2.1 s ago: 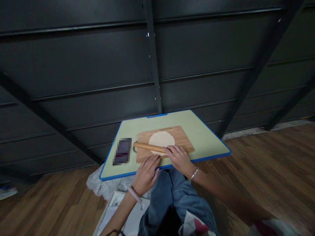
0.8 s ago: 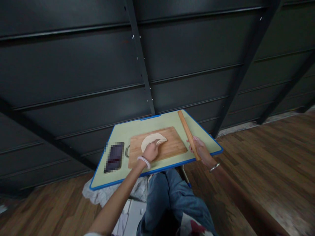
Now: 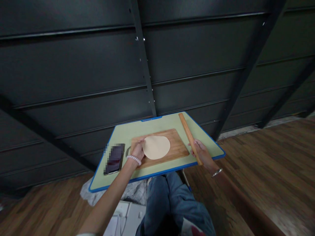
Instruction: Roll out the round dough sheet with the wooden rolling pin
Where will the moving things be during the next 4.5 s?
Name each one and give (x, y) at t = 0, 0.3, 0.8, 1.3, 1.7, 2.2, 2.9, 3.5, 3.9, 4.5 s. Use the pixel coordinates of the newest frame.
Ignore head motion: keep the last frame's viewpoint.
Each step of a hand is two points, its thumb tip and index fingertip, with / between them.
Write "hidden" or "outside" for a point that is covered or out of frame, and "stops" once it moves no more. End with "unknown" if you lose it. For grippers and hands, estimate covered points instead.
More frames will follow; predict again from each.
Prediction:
wooden rolling pin: (190, 138) (187, 139) (159, 154) (157, 149) (157, 145) (157, 139) (157, 137) (158, 141) (159, 147) (161, 146)
left hand: (146, 140)/(148, 139) (132, 138)/(135, 137) (144, 148)/(146, 138) (153, 159)/(148, 147) (154, 147)/(147, 139) (148, 132)/(147, 133) (147, 130)/(148, 129) (150, 139)/(152, 135) (152, 146)/(153, 142) (153, 146)/(155, 141)
right hand: (194, 141)/(190, 144) (188, 145)/(187, 142) (177, 158)/(167, 151) (170, 150)/(162, 143) (165, 145)/(159, 138) (160, 131)/(159, 128) unknown

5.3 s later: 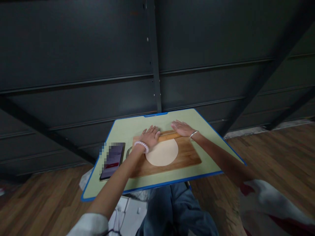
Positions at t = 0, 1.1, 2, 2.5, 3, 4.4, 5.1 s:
wooden rolling pin: (165, 137) (167, 145) (164, 151) (160, 155) (166, 152) (166, 152) (160, 165)
left hand: (160, 133)/(159, 129) (161, 136)/(162, 132) (160, 148)/(163, 144) (158, 152)/(163, 149) (168, 147)/(173, 144) (168, 152)/(168, 143) (156, 176)/(158, 159)
right hand: (172, 126)/(171, 124) (177, 156)/(178, 145) (185, 171)/(175, 159) (181, 180)/(171, 167) (183, 169)/(180, 155) (183, 163)/(179, 153) (167, 152)/(161, 145)

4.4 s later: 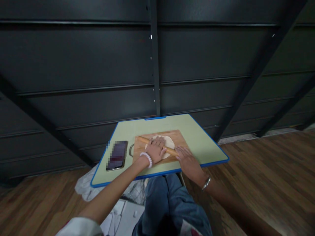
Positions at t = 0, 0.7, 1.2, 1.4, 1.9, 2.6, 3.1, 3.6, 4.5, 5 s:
wooden rolling pin: (163, 148) (158, 158) (153, 154) (150, 151) (143, 148) (152, 158) (156, 151) (157, 145) (159, 141) (157, 146)
left hand: (165, 148)/(166, 141) (155, 166)/(156, 153) (159, 163)/(148, 150) (155, 159)/(144, 148) (143, 149)/(137, 143) (159, 171)/(154, 157) (152, 153)/(146, 145) (152, 136)/(149, 133) (157, 131)/(157, 125) (153, 144)/(152, 137)
right hand: (178, 156)/(175, 149) (164, 147)/(160, 142) (149, 146)/(143, 143) (143, 144)/(138, 141) (136, 138)/(135, 134) (157, 159)/(153, 149) (159, 159)/(154, 149) (159, 151)/(156, 138) (163, 140)/(164, 133) (165, 150)/(162, 142)

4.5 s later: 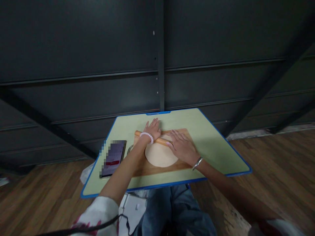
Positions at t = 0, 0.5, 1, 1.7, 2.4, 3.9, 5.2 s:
wooden rolling pin: (163, 142) (160, 150) (158, 160) (158, 167) (160, 156) (162, 148) (163, 139)
left hand: (160, 129)/(160, 122) (156, 147)/(155, 137) (156, 170)/(159, 156) (157, 171)/(162, 167) (159, 157)/(162, 148) (163, 145)/(162, 137) (165, 136)/(165, 130)
right hand: (167, 143)/(169, 134) (170, 156)/(166, 145) (179, 158)/(173, 153) (180, 166)/(177, 162) (178, 158)/(176, 147) (166, 148)/(163, 139) (168, 140)/(164, 131)

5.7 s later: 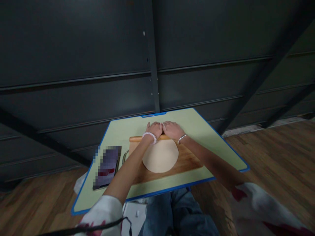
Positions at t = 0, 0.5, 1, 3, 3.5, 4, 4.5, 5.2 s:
wooden rolling pin: (158, 137) (159, 137) (159, 144) (144, 143) (147, 147) (149, 153) (153, 165) (157, 155)
left hand: (162, 124)/(161, 127) (159, 127)/(157, 125) (161, 141)/(157, 132) (146, 137)/(143, 132) (147, 141)/(145, 135) (152, 152)/(151, 142) (158, 183)/(157, 162) (163, 156)/(162, 143)
right hand: (164, 127)/(163, 127) (164, 126)/(166, 127) (164, 147)/(165, 136) (142, 134)/(141, 129) (146, 140)/(145, 134) (153, 147)/(150, 141) (163, 172)/(155, 161) (162, 159)/(164, 145)

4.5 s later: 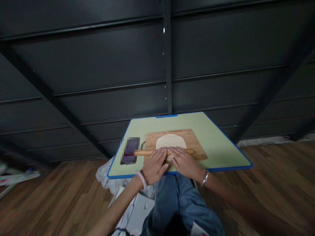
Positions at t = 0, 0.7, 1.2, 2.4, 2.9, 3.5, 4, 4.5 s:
wooden rolling pin: (164, 152) (168, 146) (171, 140) (171, 141) (167, 145) (163, 151) (162, 145) (162, 139)
left hand: (168, 165)/(168, 150) (173, 146)/(172, 138) (178, 138)/(177, 135) (167, 133)/(167, 130) (159, 138)/(161, 134) (157, 162)/(157, 149) (162, 144)/(159, 135) (161, 130)/(157, 130)
right hand: (172, 157)/(166, 149) (172, 150)/(174, 139) (173, 143)/(172, 137) (171, 143)/(168, 137) (170, 150)/(166, 141) (179, 153)/(176, 146) (174, 138)/(175, 134) (171, 128)/(173, 130)

